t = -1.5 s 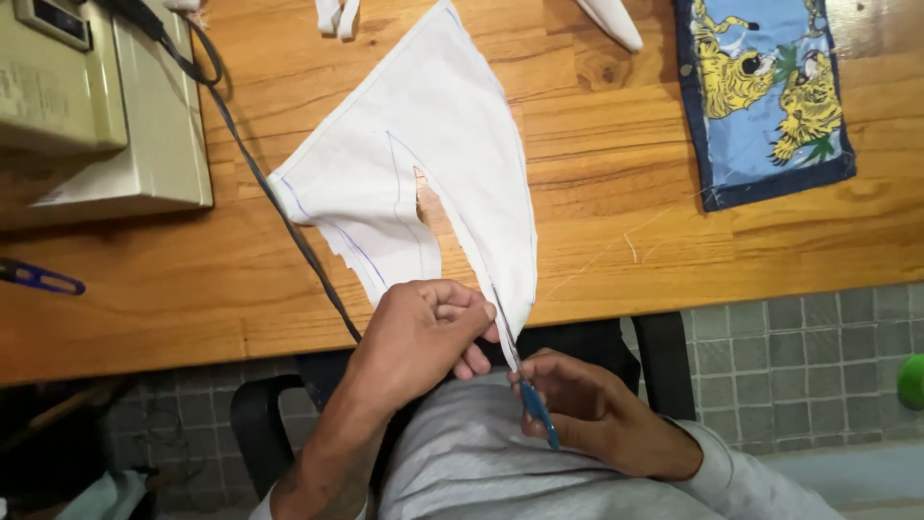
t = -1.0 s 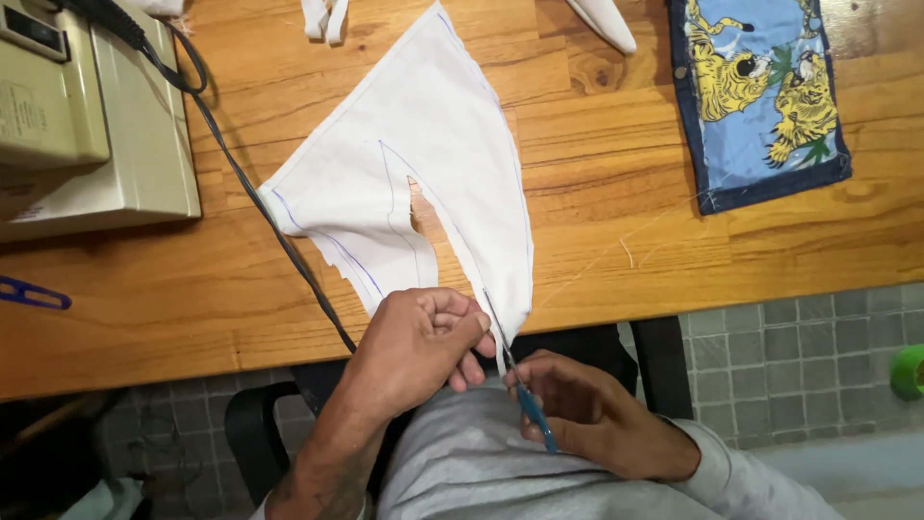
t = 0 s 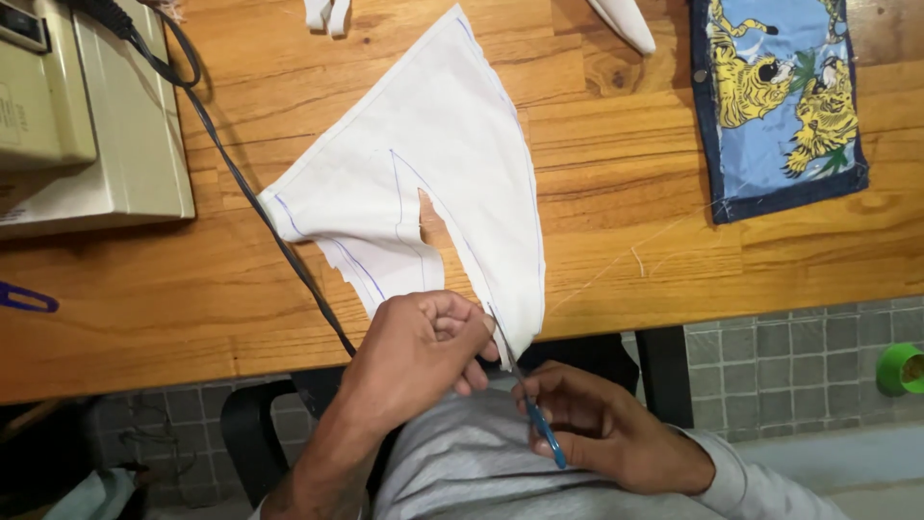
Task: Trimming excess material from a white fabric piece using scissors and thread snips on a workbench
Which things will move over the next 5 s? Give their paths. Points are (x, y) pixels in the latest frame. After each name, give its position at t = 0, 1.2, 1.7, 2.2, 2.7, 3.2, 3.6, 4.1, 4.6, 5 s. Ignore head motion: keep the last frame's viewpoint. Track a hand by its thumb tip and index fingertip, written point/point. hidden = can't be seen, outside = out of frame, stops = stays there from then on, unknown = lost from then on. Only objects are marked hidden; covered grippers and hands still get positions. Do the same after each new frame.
white fabric piece with blue markings: (429, 156) (436, 161) (438, 169) (448, 182) (449, 189) (450, 186) (452, 189) (456, 204) stops

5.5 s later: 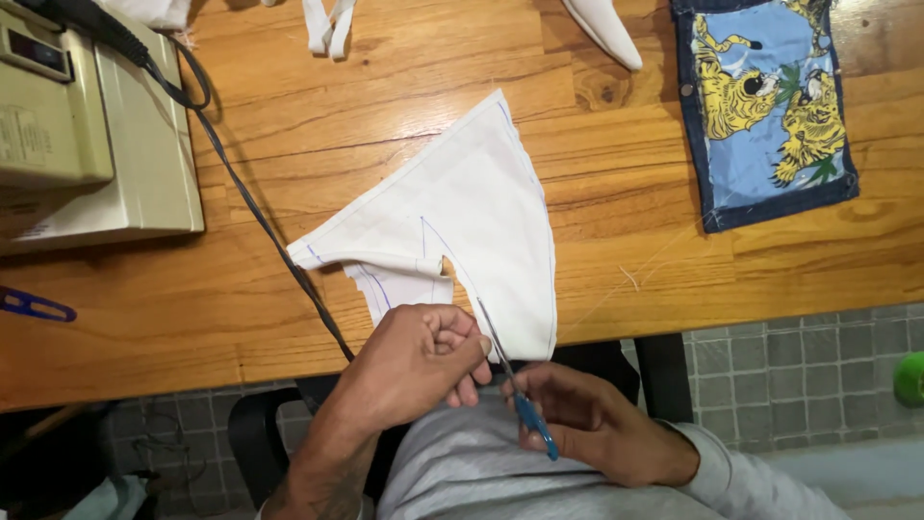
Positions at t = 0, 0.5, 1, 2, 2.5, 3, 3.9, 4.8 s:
white fabric piece with blue markings: (449, 217) (470, 228) (465, 227) (448, 228) (448, 225) (448, 225) (451, 232) (457, 246)
blue-handled scissors: (515, 386) (514, 399) (507, 395) (501, 396) (498, 387) (496, 381) (498, 373) (500, 391)
left hand: (489, 344)/(489, 361) (451, 296)/(436, 291) (431, 317)/(418, 303) (476, 332)/(478, 355) (478, 327)/(479, 350) (478, 328)/(476, 349) (472, 350)/(479, 366) (477, 323)/(478, 339)
right hand: (527, 439)/(506, 396) (529, 452)/(510, 406) (515, 443)/(494, 400) (509, 451)/(490, 404) (505, 443)/(485, 397) (503, 431)/(482, 387) (503, 418)/(485, 378) (502, 442)/(488, 393)

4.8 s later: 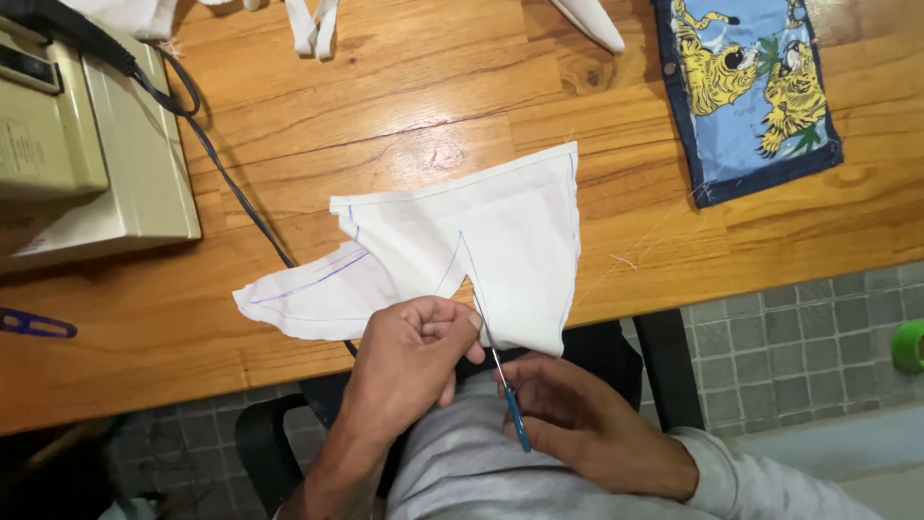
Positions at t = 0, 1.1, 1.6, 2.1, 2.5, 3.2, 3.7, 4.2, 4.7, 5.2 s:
white fabric piece with blue markings: (452, 240) (454, 251) (454, 257) (459, 250) (459, 252) (455, 251) (467, 264) (476, 254) (484, 221) (477, 181)
blue-handled scissors: (504, 380) (505, 367) (508, 377) (511, 372) (511, 369) (510, 365) (518, 370) (526, 358) (540, 327) (542, 311)
left hand: (477, 315)/(479, 330) (487, 326)/(490, 344) (476, 337)/(481, 340) (489, 322)/(492, 328) (492, 325)/(492, 334) (486, 333)/(489, 339) (471, 310)/(444, 190) (472, 290)/(497, 248) (495, 250)/(517, 192) (455, 237)/(506, 122)
right hand: (509, 431)/(493, 383) (513, 417)/(482, 375) (522, 431)/(499, 385) (522, 427)/(504, 375) (520, 422)/(495, 375) (518, 416)/(494, 369) (535, 423)/(513, 369) (536, 416)/(516, 361) (564, 394)/(529, 339) (568, 366)/(529, 328)

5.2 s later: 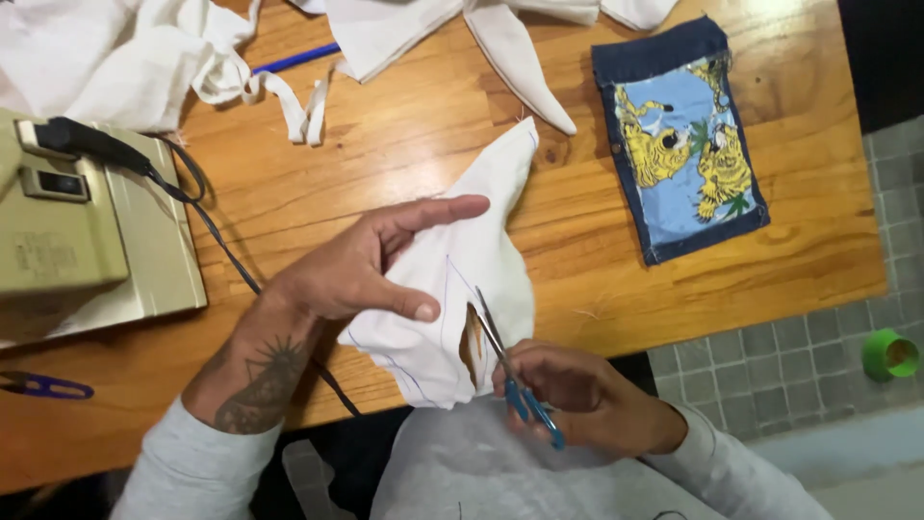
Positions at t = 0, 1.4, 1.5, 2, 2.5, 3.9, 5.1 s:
white fabric piece with blue markings: (452, 264) (459, 300) (459, 301) (452, 303) (451, 305) (457, 310) (383, 185)
blue-handled scissors: (510, 374) (508, 391) (507, 390) (508, 388) (514, 387) (510, 380) (513, 340)
left hand: (433, 316)/(476, 210) (445, 368)/(509, 253) (446, 372)/(512, 256) (452, 374)/(517, 252) (454, 374)/(517, 251) (457, 377)/(525, 249) (367, 205)/(361, 85)
right hand: (531, 424)/(499, 388) (535, 456)/(500, 394) (536, 455)/(500, 393) (534, 446)/(503, 393) (538, 438)/(507, 388) (529, 435)/(500, 380) (522, 380)/(498, 346)

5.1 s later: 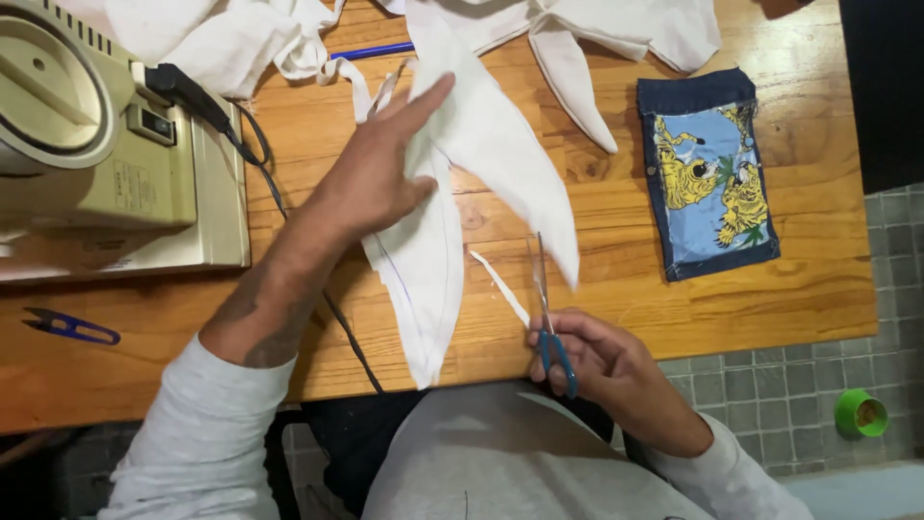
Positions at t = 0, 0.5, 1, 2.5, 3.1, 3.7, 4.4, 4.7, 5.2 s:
white fabric piece with blue markings: (445, 166) (420, 165) (436, 163) (454, 154) (450, 154) stops
blue-handled scissors: (547, 325) (521, 384) (525, 422) (530, 384) (533, 387) (533, 382) (531, 381) (533, 369) (531, 380)
left hand: (424, 183)/(443, 71) (448, 328)/(411, 320) (467, 307)/(450, 314) (521, 324)/(506, 338) (526, 324)/(511, 339) (526, 330)/(516, 340) stops
right hand: (555, 362)/(531, 331) (529, 422)/(508, 385) (522, 463)/(514, 424) (522, 431)/(518, 378) (530, 434)/(526, 388) (527, 428)/(524, 383) (525, 427)/(522, 382) (525, 421)/(518, 368) (526, 427)/(524, 379)

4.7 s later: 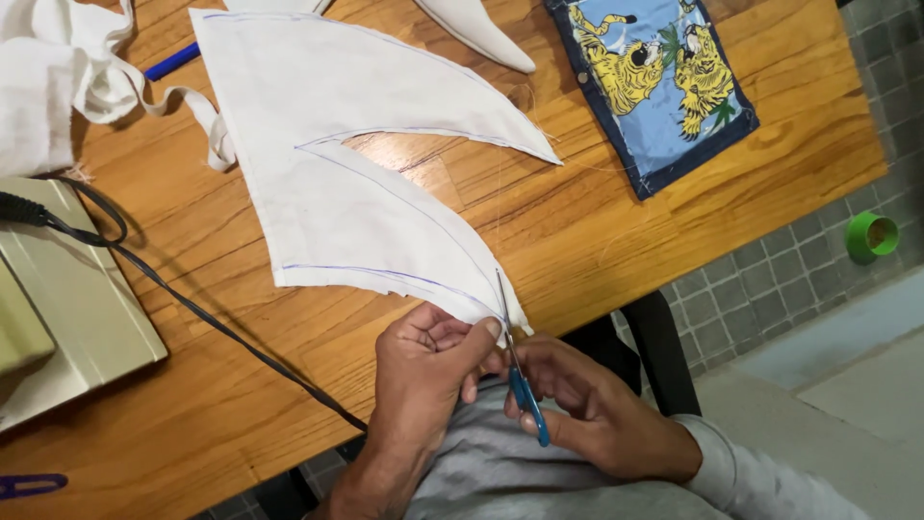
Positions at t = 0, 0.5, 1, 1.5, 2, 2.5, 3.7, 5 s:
white fabric piece with blue markings: (332, 152) (331, 154) (328, 152) (328, 155) (331, 155) (335, 161) (346, 174) (372, 182)
left hand: (497, 324)/(483, 338) (495, 325)/(484, 335) (481, 300)/(483, 320) (482, 306)/(484, 328) (488, 311)/(488, 337) (492, 317)/(489, 342) (480, 295)/(458, 317) (477, 293)/(433, 318)
right hand: (522, 423)/(498, 367) (528, 422)/(511, 370) (533, 425)/(512, 377) (536, 417)/(508, 368) (531, 409)/(507, 362) (531, 413)/(507, 362) (543, 401)/(514, 355) (544, 415)/(517, 369)

